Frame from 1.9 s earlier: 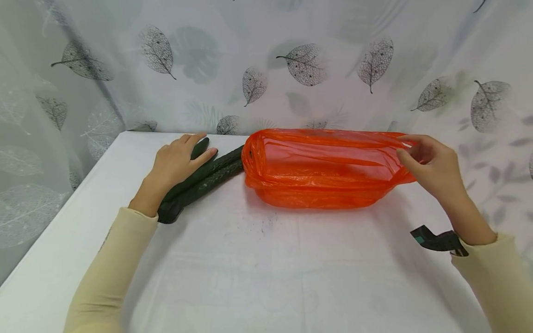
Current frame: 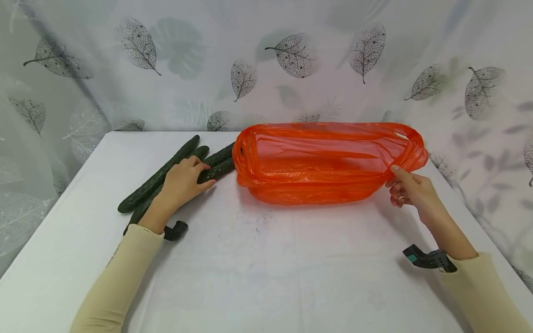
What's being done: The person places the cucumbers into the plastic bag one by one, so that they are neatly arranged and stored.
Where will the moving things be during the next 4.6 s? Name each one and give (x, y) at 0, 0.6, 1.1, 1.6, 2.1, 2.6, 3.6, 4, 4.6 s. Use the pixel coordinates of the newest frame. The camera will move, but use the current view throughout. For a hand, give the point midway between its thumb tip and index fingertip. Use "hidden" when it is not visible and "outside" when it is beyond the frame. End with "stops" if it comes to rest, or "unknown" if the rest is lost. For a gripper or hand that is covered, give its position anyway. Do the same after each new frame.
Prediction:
dark green cucumber: (194, 182) (196, 183) (195, 184) (194, 185) (192, 182) (188, 179) (187, 171) (186, 164) (189, 149)
left hand: (213, 176) (210, 178) (210, 180) (212, 179) (210, 175) (210, 170) (206, 158) (205, 150) (212, 135)

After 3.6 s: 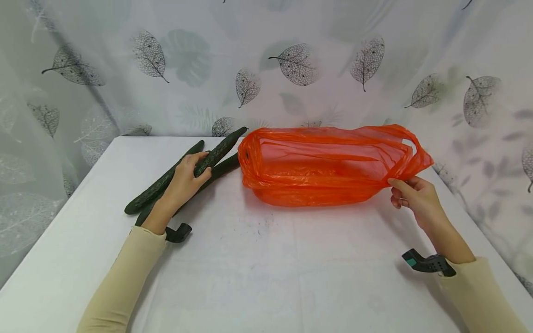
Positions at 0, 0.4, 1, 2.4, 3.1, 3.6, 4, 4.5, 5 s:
dark green cucumber: (192, 173) (191, 167) (195, 151) (255, 144) (281, 149) (301, 153) (311, 156) (321, 160) (321, 166)
left hand: (211, 161) (210, 154) (217, 139) (273, 146) (297, 152) (314, 156) (324, 159) (334, 163) (338, 169)

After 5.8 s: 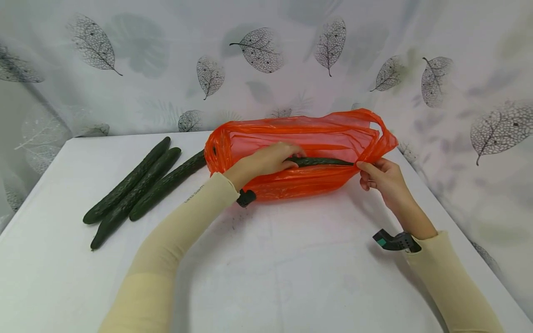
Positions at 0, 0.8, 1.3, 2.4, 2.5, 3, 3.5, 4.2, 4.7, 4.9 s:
dark green cucumber: (291, 162) (289, 170) (289, 176) (288, 183) stops
left hand: (305, 163) (298, 170) (295, 174) (285, 167) (283, 164) (270, 156) (254, 145) (213, 139) (199, 151) (195, 156)

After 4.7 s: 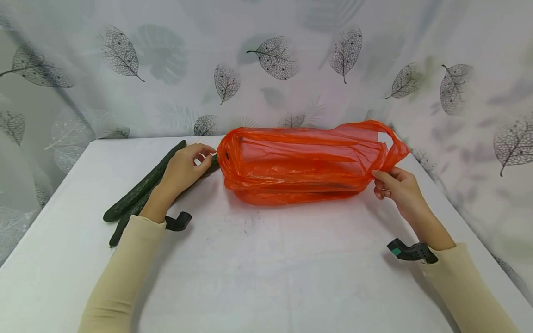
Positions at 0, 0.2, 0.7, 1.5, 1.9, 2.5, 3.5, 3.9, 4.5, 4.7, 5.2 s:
dark green cucumber with curved tip: (183, 183) (183, 183) (184, 181) (184, 180) (184, 179) (183, 178) (181, 171) (180, 167) (180, 158) (180, 155) (183, 146)
left hand: (215, 154) (210, 159) (208, 166) (205, 171) (204, 171) (202, 170) (199, 164) (199, 158) (201, 149) (202, 145) (207, 135)

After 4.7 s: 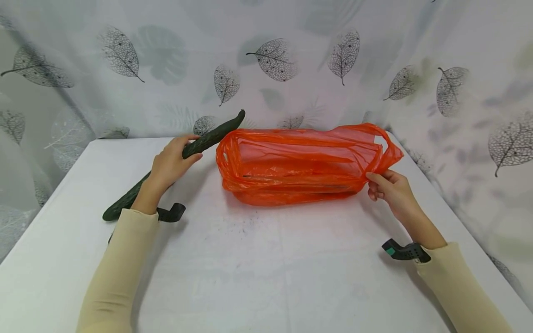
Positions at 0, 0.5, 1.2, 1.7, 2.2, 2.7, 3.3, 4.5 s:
dark green cucumber with curved tip: (180, 154) (183, 146) (199, 134) (217, 129) (241, 134) (261, 142) (278, 144) (302, 150)
left hand: (202, 146) (206, 135) (219, 127) (237, 126) (256, 136) (274, 144) (290, 147) (317, 156)

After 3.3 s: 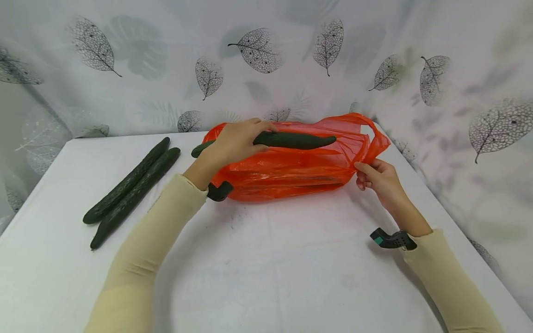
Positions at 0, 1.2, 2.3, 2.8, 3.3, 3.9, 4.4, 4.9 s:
dark green cucumber with curved tip: (262, 139) (288, 144) (284, 150) (283, 156) (283, 162) stops
left hand: (275, 142) (303, 149) (299, 158) (294, 160) (290, 163) (288, 164) (282, 166) (272, 165)

